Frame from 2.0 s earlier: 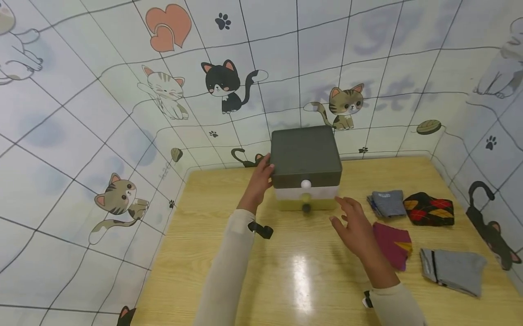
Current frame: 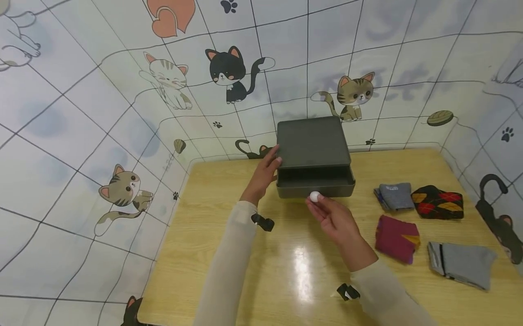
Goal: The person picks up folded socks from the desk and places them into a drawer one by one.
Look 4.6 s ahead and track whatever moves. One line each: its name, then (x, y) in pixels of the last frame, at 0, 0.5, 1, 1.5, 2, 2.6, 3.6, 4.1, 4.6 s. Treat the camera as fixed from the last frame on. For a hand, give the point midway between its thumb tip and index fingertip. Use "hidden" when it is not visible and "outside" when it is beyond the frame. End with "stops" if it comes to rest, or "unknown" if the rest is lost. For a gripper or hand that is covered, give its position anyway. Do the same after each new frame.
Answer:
dark gray drawer with white knob: (315, 186) (316, 192) (313, 196) stops
folded magenta socks: (397, 239) (397, 239) (397, 239) (390, 235) (387, 235) (387, 231) (302, 183) (289, 184) (289, 183)
right hand: (321, 196) (321, 211) (331, 222) (393, 241) (390, 242) (396, 235) (313, 188) (298, 187) (293, 191)

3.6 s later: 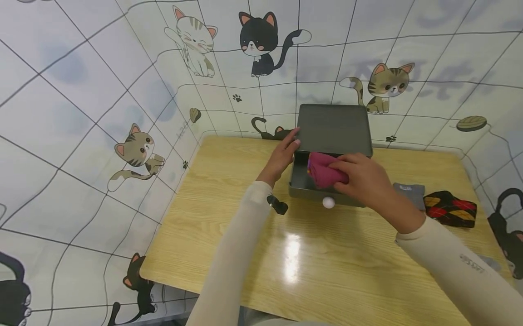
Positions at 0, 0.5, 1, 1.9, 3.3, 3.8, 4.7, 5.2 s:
folded magenta socks: (326, 170) (309, 169) (309, 169) (324, 168) stops
folded blue-gray socks: (411, 195) (411, 195) (411, 195) (411, 195) (397, 188) (396, 187) (419, 156) (381, 154)
right hand: (337, 177) (318, 175) (312, 178) (384, 153) (392, 193) (397, 198) (428, 165) (389, 166)

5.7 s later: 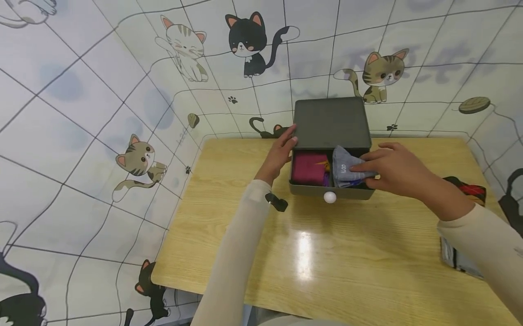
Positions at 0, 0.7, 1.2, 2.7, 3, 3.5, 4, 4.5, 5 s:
dark gray drawer with white knob: (332, 179) (332, 179) (332, 179) (332, 172) (331, 163) (331, 157) stops
white drawer with yellow knob: hidden hidden hidden hidden (316, 171) (316, 171) (328, 170) (327, 170) (330, 179)
right hand: (362, 177) (348, 182) (346, 181) (336, 186) (334, 170) (334, 162) (337, 174) (332, 173) (333, 189)

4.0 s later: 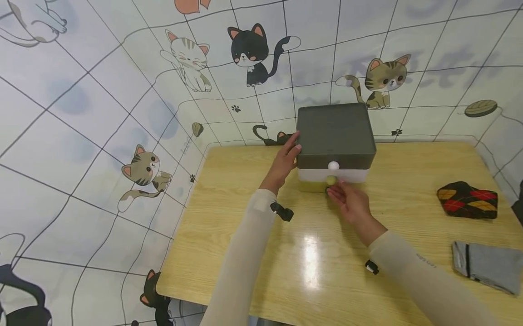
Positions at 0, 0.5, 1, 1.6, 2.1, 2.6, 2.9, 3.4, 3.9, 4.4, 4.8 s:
white drawer with yellow knob: (332, 176) (331, 176) (334, 185) (335, 192) (336, 196) stops
black, red and yellow argyle socks: (467, 200) (467, 200) (467, 200) (467, 200) (467, 200) (467, 200) (467, 200) (464, 199) (463, 197) (453, 197) (436, 180)
right hand: (341, 180) (336, 179) (337, 195) (338, 209) (340, 217) (374, 218) (425, 196) (469, 196) (461, 199) (462, 204) (441, 185)

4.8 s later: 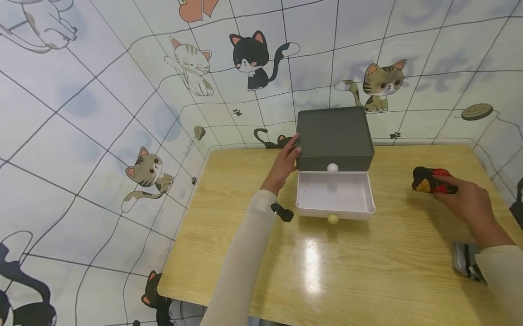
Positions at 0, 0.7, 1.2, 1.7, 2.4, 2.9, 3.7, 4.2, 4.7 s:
black, red and yellow argyle socks: (433, 181) (396, 171) (358, 187) (336, 192) (327, 191) (339, 181) stops
right hand: (439, 186) (403, 178) (368, 192) (344, 198) (334, 195) (342, 196) (340, 226) (340, 220) (338, 216)

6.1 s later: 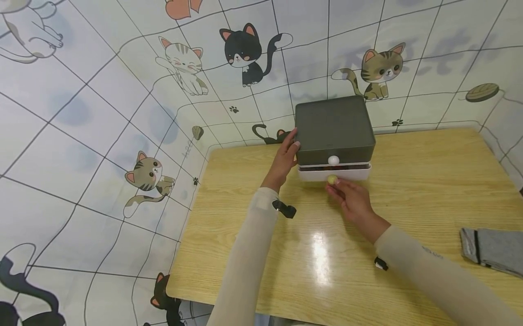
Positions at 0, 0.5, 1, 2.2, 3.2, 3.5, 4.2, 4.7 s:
olive yellow drawer with dark knob: (321, 185) (321, 185) (321, 185) (333, 182) (333, 186) (334, 190) (335, 199) (336, 201)
right hand: (337, 181) (338, 177) (339, 176) (337, 186) (337, 190) (338, 200) (338, 219) (340, 224)

